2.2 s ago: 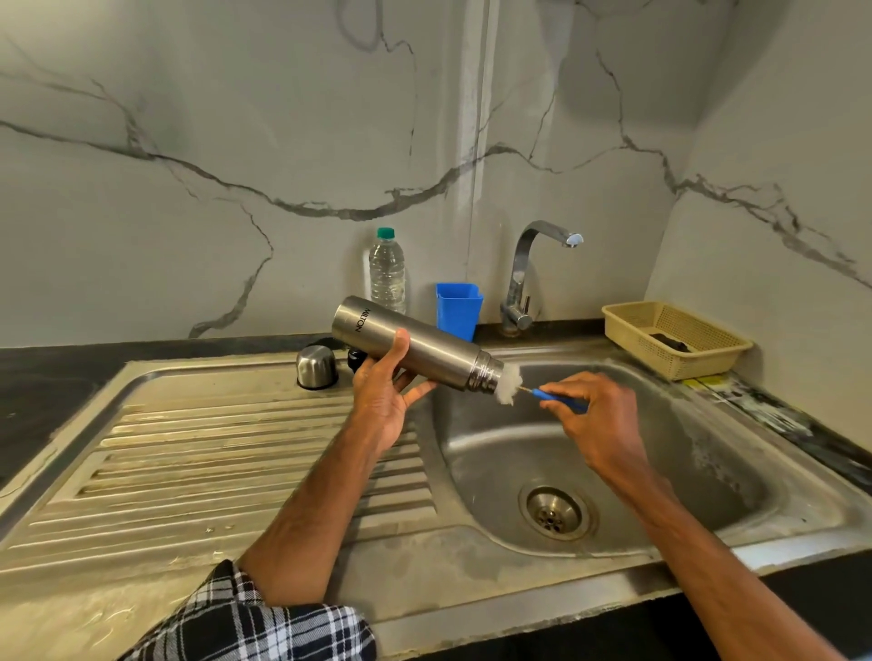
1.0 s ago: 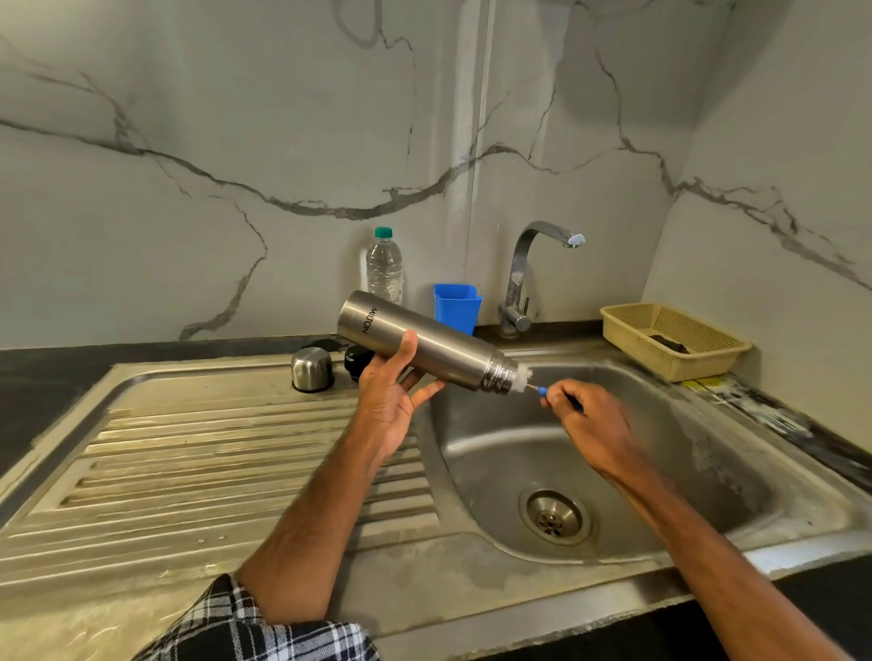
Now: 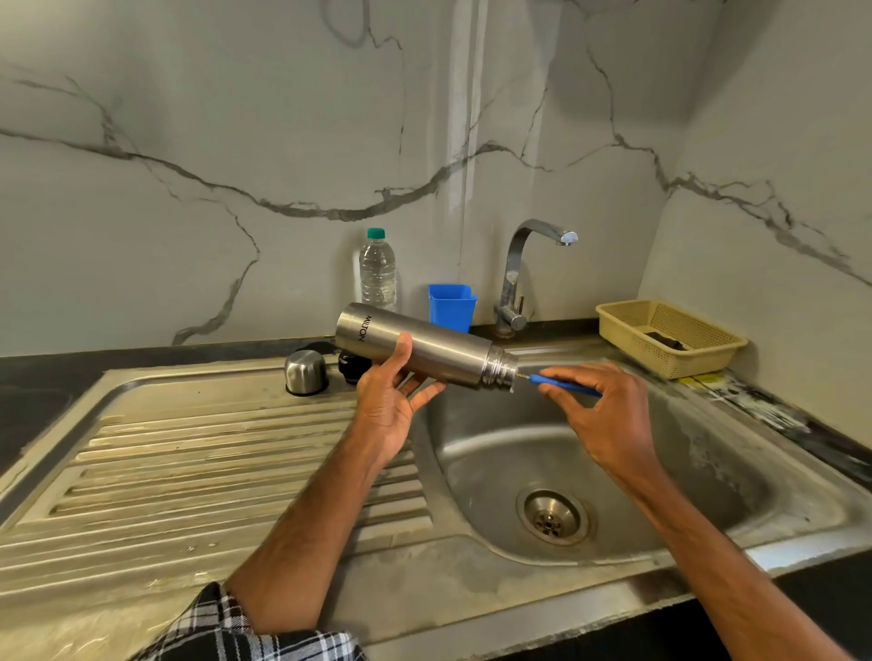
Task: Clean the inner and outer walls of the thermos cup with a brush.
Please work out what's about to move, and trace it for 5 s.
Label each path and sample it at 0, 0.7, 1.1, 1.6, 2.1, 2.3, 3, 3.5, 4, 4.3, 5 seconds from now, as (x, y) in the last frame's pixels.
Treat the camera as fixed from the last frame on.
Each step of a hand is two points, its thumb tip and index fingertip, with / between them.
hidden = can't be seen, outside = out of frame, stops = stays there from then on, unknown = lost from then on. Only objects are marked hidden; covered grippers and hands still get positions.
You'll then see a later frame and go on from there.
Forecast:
stainless steel thermos flask: (425, 349) (419, 348) (418, 349) (426, 353) (423, 353) (419, 353) (423, 355) (421, 355) (429, 358) (405, 360) (413, 355)
blue and white bottle brush: (522, 375) (510, 387) (506, 388) (515, 401) (513, 397) (508, 391) (509, 404) (508, 404) (517, 411) (505, 400) (518, 381)
left hand: (415, 346)/(413, 343) (414, 344)/(410, 340) (414, 345)/(410, 341) (420, 344)/(414, 345) (412, 349)/(413, 345) (415, 343)/(410, 344) (410, 348)/(411, 347) (411, 349)/(409, 348) (419, 351)/(417, 350) (402, 349)/(393, 353) (411, 344)/(402, 348)
right hand: (542, 390)/(544, 363) (533, 409)/(534, 395) (527, 413)/(536, 405) (528, 405)/(534, 425) (535, 397)/(529, 427) (520, 418)/(526, 407) (527, 398)/(525, 432) (528, 395)/(529, 424) (518, 403)/(511, 430) (538, 415)/(538, 435) (554, 400)/(552, 379)

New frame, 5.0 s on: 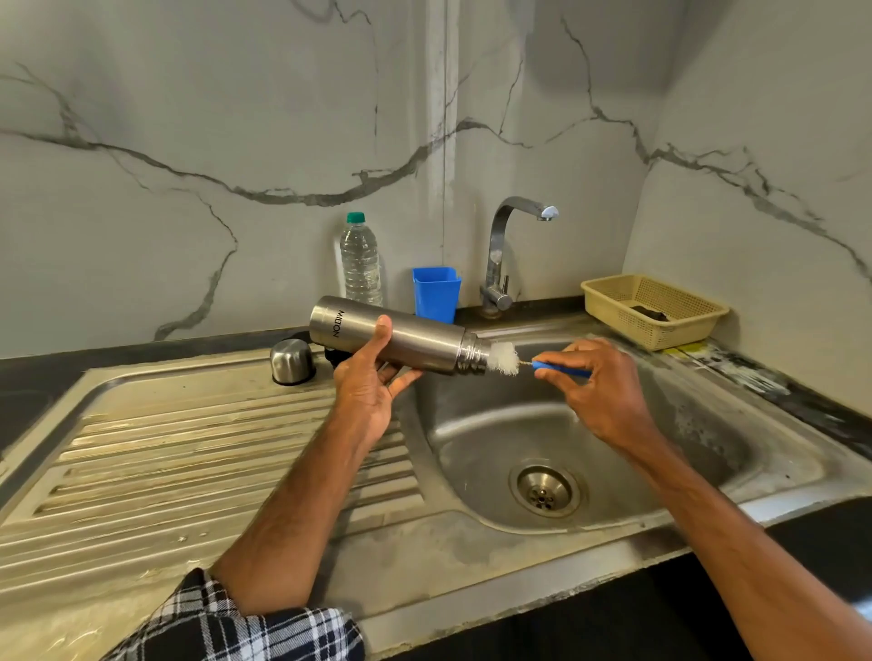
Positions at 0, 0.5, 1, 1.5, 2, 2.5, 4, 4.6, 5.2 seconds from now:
stainless steel thermos flask: (398, 338) (418, 335) (403, 337) (419, 334) (406, 337) (427, 342) (421, 338) (425, 338) (416, 327)
blue and white bottle brush: (504, 358) (516, 366) (510, 354) (521, 351) (512, 360) (524, 382) (530, 356) (526, 355) (511, 357)
left hand: (395, 326)/(387, 331) (411, 326)/(404, 329) (398, 327)/(393, 332) (409, 325)/(401, 328) (402, 330)/(395, 332) (419, 332)/(412, 332) (416, 329)/(408, 333) (417, 328)/(408, 331) (406, 313)/(400, 319)
right hand: (540, 375)/(537, 354) (523, 369)/(522, 374) (545, 366)/(542, 353) (532, 359)/(533, 345) (545, 361)/(548, 366) (526, 367)/(527, 396) (570, 371)/(576, 362) (541, 373)/(548, 354) (515, 366)/(517, 348)

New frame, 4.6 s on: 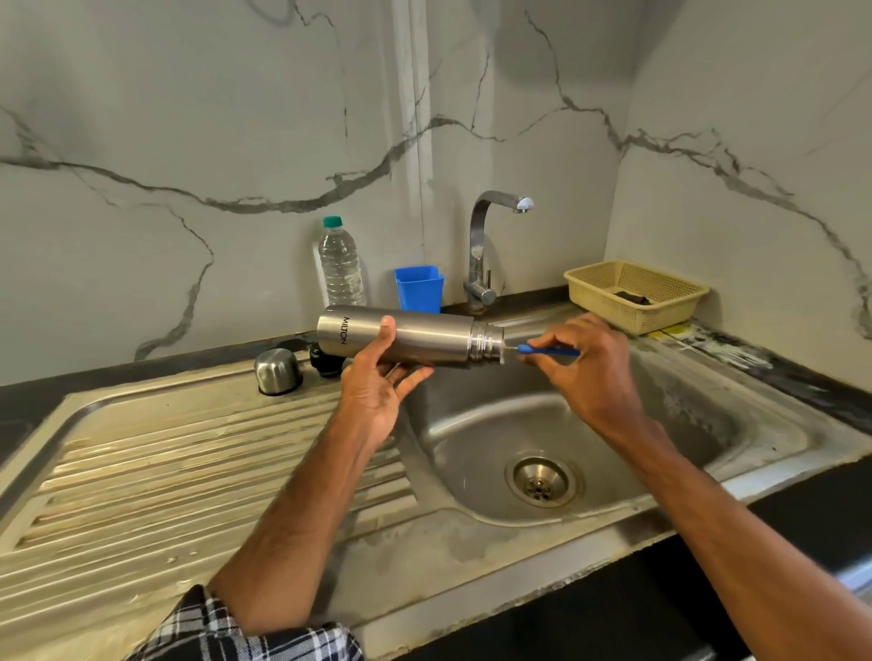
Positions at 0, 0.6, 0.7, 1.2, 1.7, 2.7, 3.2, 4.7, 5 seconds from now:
stainless steel thermos flask: (409, 338) (399, 327) (380, 328) (403, 330) (404, 334) (407, 329) (397, 330) (410, 328) (411, 329)
blue and white bottle brush: (511, 348) (495, 351) (486, 343) (501, 356) (501, 370) (507, 350) (498, 351) (513, 340) (514, 345)
left hand: (400, 328)/(392, 332) (387, 314)/(383, 321) (374, 313)/(371, 318) (396, 321)/(393, 319) (401, 326)/(396, 326) (402, 319)/(396, 320) (395, 320)/(389, 320) (400, 324)/(396, 325) (401, 325)/(396, 325)
right hand: (527, 365)/(533, 346) (500, 360)/(501, 342) (522, 349)/(523, 344) (514, 353)/(514, 357) (508, 374)/(510, 393) (519, 358)/(520, 349) (526, 351)/(536, 375) (537, 347)/(538, 349) (524, 351)/(528, 357)

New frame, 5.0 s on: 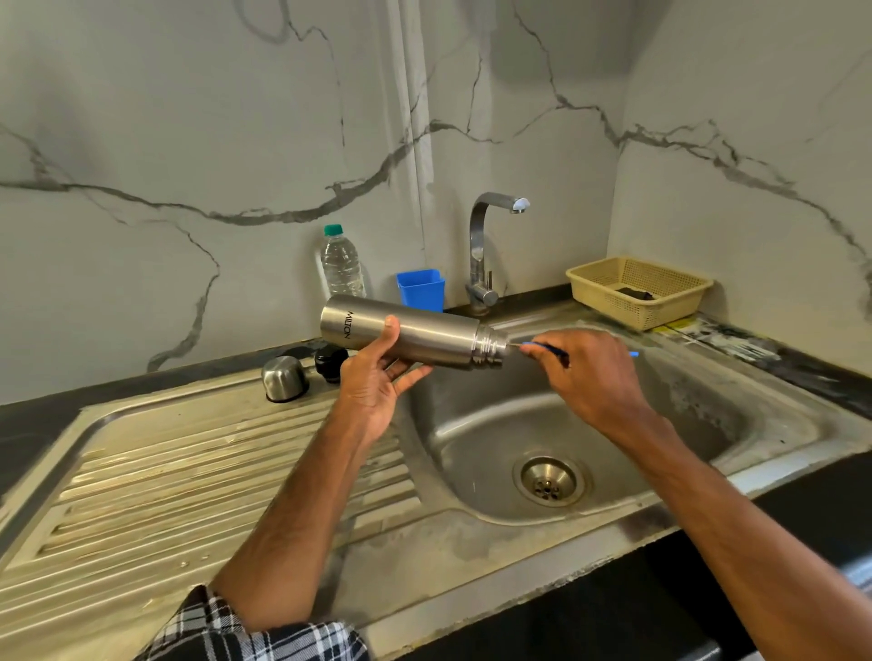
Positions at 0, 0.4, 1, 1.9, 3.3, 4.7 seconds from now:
stainless steel thermos flask: (411, 333) (386, 338) (411, 339) (400, 338) (388, 338) (341, 263)
blue and white bottle brush: (514, 345) (487, 369) (505, 382) (506, 366) (494, 349) (505, 334)
left hand: (401, 329)/(397, 330) (373, 329)/(371, 333) (398, 334)/(396, 335) (396, 332)/(393, 331) (380, 332)/(375, 334) (343, 252)/(325, 268)
right hand: (523, 350)/(528, 356) (514, 368)/(530, 405) (506, 367)/(524, 414) (535, 357)/(559, 403) (530, 359)/(529, 335) (546, 355)/(546, 378)

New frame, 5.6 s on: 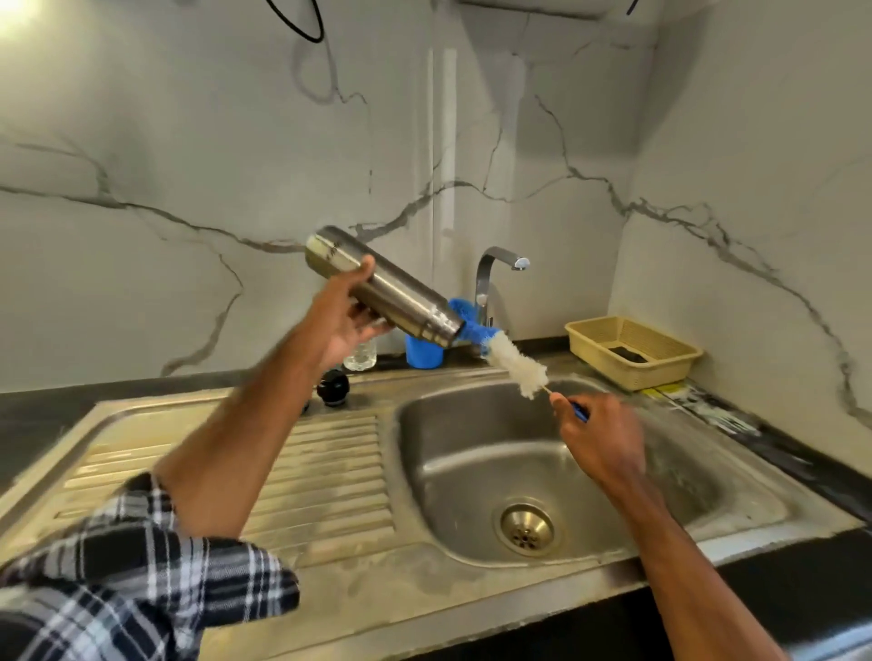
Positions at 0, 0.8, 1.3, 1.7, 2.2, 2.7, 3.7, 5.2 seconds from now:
stainless steel thermos flask: (383, 288) (428, 392) (430, 400) (431, 398) (405, 394) (382, 379) (369, 381) (400, 397)
blue and white bottle brush: (519, 368) (506, 362) (479, 374) (471, 371) (451, 389) (467, 399) (465, 424) (474, 421)
left hand: (379, 269)/(372, 281) (408, 371)/(417, 385) (415, 369)/(422, 388) (425, 382)/(426, 390) (392, 367)/(402, 381) (368, 362)/(377, 373) (360, 365)/(370, 380) (393, 381)/(395, 389)
right hand: (553, 400)/(558, 422) (541, 395)/(529, 394) (510, 408)/(495, 411) (496, 407)/(481, 412) (481, 412)/(488, 444) (494, 417)/(511, 457) (493, 437)/(516, 471) (506, 428)/(533, 465)

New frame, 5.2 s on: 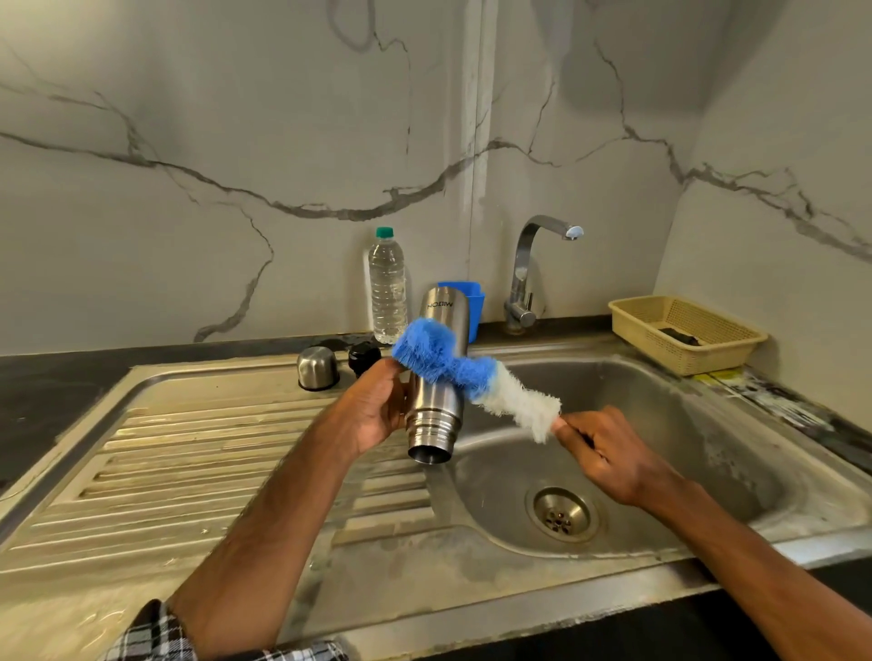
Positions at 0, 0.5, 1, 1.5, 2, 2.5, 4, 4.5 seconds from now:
stainless steel thermos flask: (439, 373) (452, 385) (460, 391) (461, 395) (458, 387) (447, 374) (436, 367) (454, 376)
blue and white bottle brush: (519, 402) (542, 372) (550, 367) (563, 359) (555, 364) (528, 380) (528, 387) (531, 388)
left hand: (433, 356)/(432, 364) (448, 362)/(448, 376) (458, 369)/(457, 383) (460, 368)/(459, 382) (452, 360)/(459, 376) (439, 349)/(444, 361) (425, 352)/(436, 357) (448, 361)/(451, 366)
right hand: (553, 411)/(584, 452) (566, 398)/(585, 439) (573, 394)/(593, 436) (584, 387)/(593, 425) (581, 388)/(598, 430) (553, 404)/(584, 446) (557, 414)/(586, 453) (559, 409)/(585, 451)

